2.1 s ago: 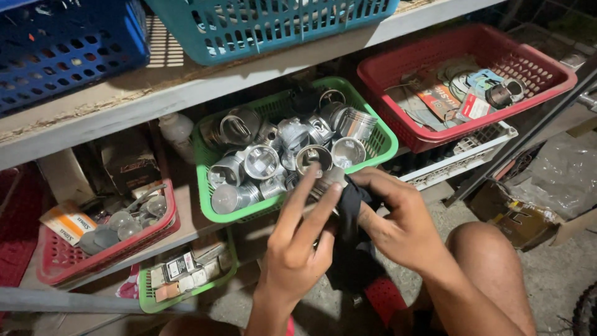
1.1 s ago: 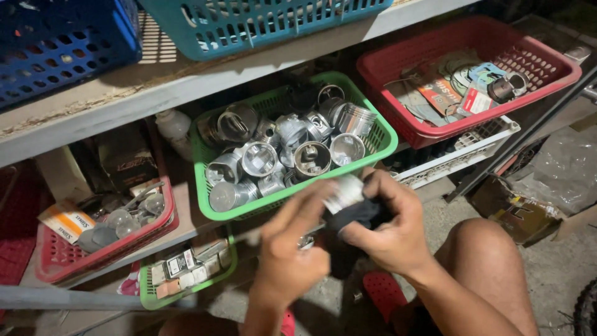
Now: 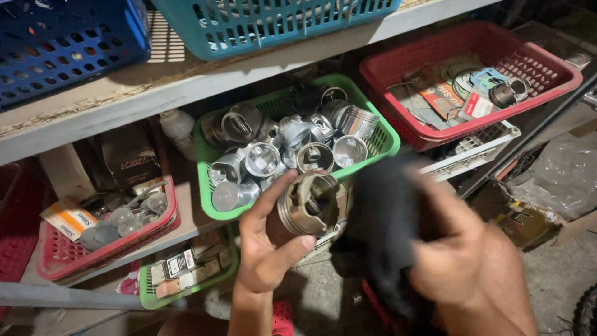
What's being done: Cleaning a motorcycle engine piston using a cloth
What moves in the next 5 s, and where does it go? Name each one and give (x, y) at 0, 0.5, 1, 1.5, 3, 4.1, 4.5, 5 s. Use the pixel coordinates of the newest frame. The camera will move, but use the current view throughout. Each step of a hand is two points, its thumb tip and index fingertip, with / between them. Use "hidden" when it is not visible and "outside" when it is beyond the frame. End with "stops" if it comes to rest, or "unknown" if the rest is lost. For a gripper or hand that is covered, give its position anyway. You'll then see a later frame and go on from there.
black cloth: (382, 229) (330, 225) (328, 257) (366, 261) (397, 264) (380, 231) (395, 232) (406, 214)
large stained piston: (311, 203) (309, 204) (296, 187) (311, 188) (319, 201) (335, 210) (359, 225) (327, 202)
left hand: (312, 246)/(295, 173) (324, 239)/(298, 169) (301, 217)/(282, 158) (323, 216)/(297, 161) (327, 231)/(309, 175) (333, 232)/(338, 183) (361, 254)/(346, 190) (336, 230)/(312, 181)
right hand: (387, 241)/(408, 175) (339, 254)/(326, 216) (333, 230)/(338, 173) (372, 231)/(367, 236) (399, 233)/(394, 238) (407, 208)/(366, 195) (399, 218)/(385, 200) (406, 247)/(404, 257)

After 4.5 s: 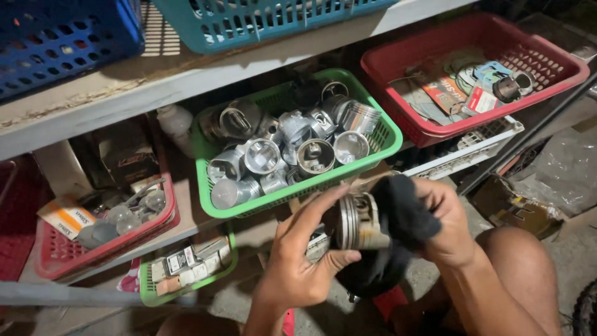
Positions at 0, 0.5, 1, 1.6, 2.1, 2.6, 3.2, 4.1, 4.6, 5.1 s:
black cloth: (396, 229) (408, 210) (381, 199) (379, 201) (350, 199) (380, 210) (357, 181) (373, 232) (374, 223) (378, 247)
large stained piston: (360, 222) (327, 199) (352, 207) (320, 215) (344, 218) (350, 214) (322, 195) (339, 220) (348, 217) (357, 214)
left hand: (363, 251)/(347, 186) (336, 227)/(311, 177) (370, 235)/(331, 176) (287, 196)/(324, 175) (357, 229)/(341, 206) (372, 248)/(336, 195) (335, 214)/(316, 192) (352, 250)/(347, 195) (347, 216)/(365, 192) (371, 224)/(349, 190)
right hand: (401, 215)/(386, 196) (408, 244)/(406, 254) (365, 206)/(358, 207) (385, 254)/(357, 197) (373, 216)/(344, 218) (379, 216)/(348, 224) (341, 227)/(332, 209) (340, 265)/(343, 249) (339, 235)/(340, 215) (344, 228)/(343, 205)

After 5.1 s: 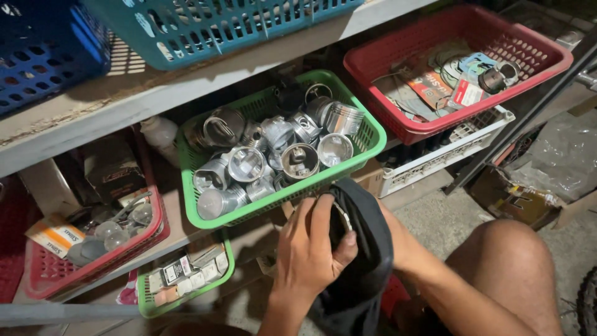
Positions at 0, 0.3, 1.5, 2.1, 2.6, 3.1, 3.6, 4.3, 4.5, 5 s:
black cloth: (362, 252) (353, 216) (378, 224) (375, 191) (353, 198) (356, 226) (341, 210) (345, 229) (333, 230) (379, 180)
large stained piston: (340, 219) (330, 220) (349, 214) (345, 218) (331, 218) (301, 198) (311, 198) (222, 179) (199, 144) (203, 145)
left hand: (355, 228)/(332, 195) (345, 233)/(326, 195) (360, 232)/(331, 195) (360, 247)/(340, 192) (346, 235)/(317, 193) (309, 196)/(297, 181) (331, 216)/(303, 183) (227, 170)/(199, 165) (222, 166)/(186, 169) (366, 225)/(362, 205)
right hand: (327, 235)/(326, 211) (331, 243)/(327, 216) (365, 192)/(354, 178) (366, 193)/(359, 185) (351, 198)/(336, 189) (352, 253)/(339, 242) (329, 229)/(326, 218) (353, 229)/(345, 224) (333, 243)/(318, 228) (383, 190)/(375, 182)

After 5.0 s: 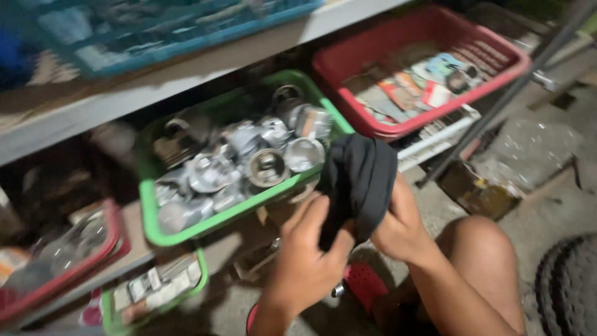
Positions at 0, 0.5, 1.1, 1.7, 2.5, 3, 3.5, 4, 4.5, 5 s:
black cloth: (357, 187) (510, 159) (503, 155) (422, 173) (395, 171) (431, 153) (447, 140) (424, 157) (313, 228) (306, 238)
small silver piston: (463, 78) (463, 78) (455, 71) (367, 160) (372, 298) (374, 254) (423, 207) (367, 228) (282, 246) (266, 258)
red basket of gaskets: (422, 73) (422, 73) (422, 73) (426, 80) (430, 75) (459, 64) (458, 60) (444, 51) stops
left hand: (343, 233)/(340, 213) (467, 95)/(495, 78) (453, 73)/(459, 70) (372, 146)/(374, 145) (377, 292)/(389, 294) (364, 235)/(378, 236) (431, 214)/(429, 195) (377, 240)/(368, 211) (284, 273)/(271, 230) (277, 280)/(262, 240)
right hand: (361, 197)/(354, 189) (491, 126)/(475, 120) (514, 108)/(482, 117) (424, 133)/(410, 155) (441, 123)/(428, 129) (472, 106)/(456, 111) (498, 95)/(486, 103) (451, 134)/(447, 144) (335, 241)/(321, 228) (318, 235)/(316, 240)

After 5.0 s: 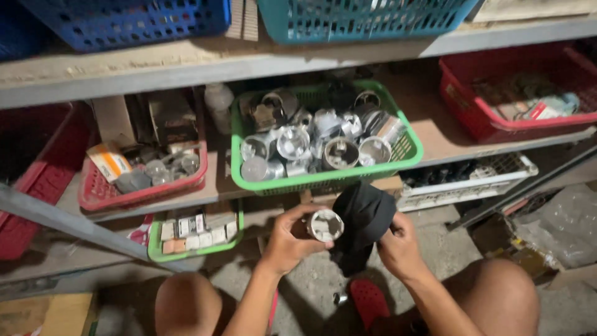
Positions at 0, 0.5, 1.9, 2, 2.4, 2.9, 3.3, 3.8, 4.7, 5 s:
black cloth: (362, 222) (348, 245) (346, 249) (342, 247) (352, 243) (366, 235) (362, 233) (355, 236) (360, 234) (353, 231)
small silver piston: (325, 226) (328, 237) (323, 238) (325, 237) (333, 233) (343, 228) (337, 226) (341, 231) (333, 225) (318, 243)
left hand: (329, 248)/(325, 210) (319, 257)/(332, 216) (322, 223)/(332, 231) (328, 229)/(340, 237) (327, 225)/(338, 247) (335, 222)/(345, 219) (339, 228)/(339, 211) (343, 252)/(340, 215) (321, 231)/(324, 212) (304, 218)/(313, 219)
right hand: (375, 221)/(370, 227) (338, 262)/(331, 260) (342, 256)/(341, 253) (341, 257)/(341, 254) (347, 251)/(350, 250) (363, 222)/(363, 221) (345, 251)/(346, 247) (340, 248)/(343, 239) (357, 233)/(358, 231) (345, 252)/(345, 252)

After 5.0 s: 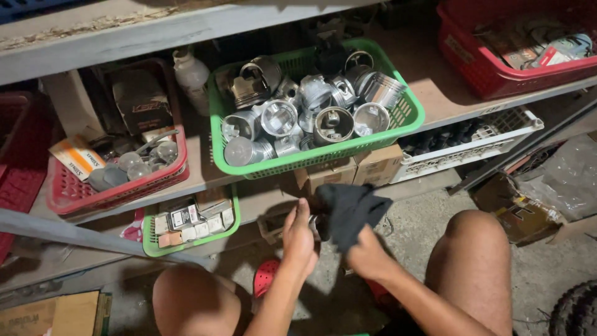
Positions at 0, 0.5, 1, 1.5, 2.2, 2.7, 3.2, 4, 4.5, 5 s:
black cloth: (350, 211) (360, 222) (369, 215) (344, 219) (341, 222) (353, 218) (347, 204) (344, 208) (361, 209) (348, 208)
small silver piston: (315, 227) (353, 220) hidden hidden hidden (336, 220) (335, 206) (310, 212) (312, 220) (322, 220)
left hand: (298, 203)/(308, 203) (346, 227)/(335, 196) (356, 238)/(348, 219) (329, 214)/(333, 219) (323, 206)/(328, 219) (341, 230)/(344, 206) (346, 224)/(336, 195) (299, 203)/(313, 184) (302, 200)/(321, 196) (309, 199)/(330, 202)
right hand: (344, 234)/(344, 234) (354, 226)/(353, 231) (369, 218)/(368, 226) (341, 232)/(339, 211) (340, 220)/(346, 219) (359, 202)/(353, 214) (344, 216)/(344, 202) (355, 191)/(349, 186) (361, 211)/(363, 192) (346, 209)/(351, 197)

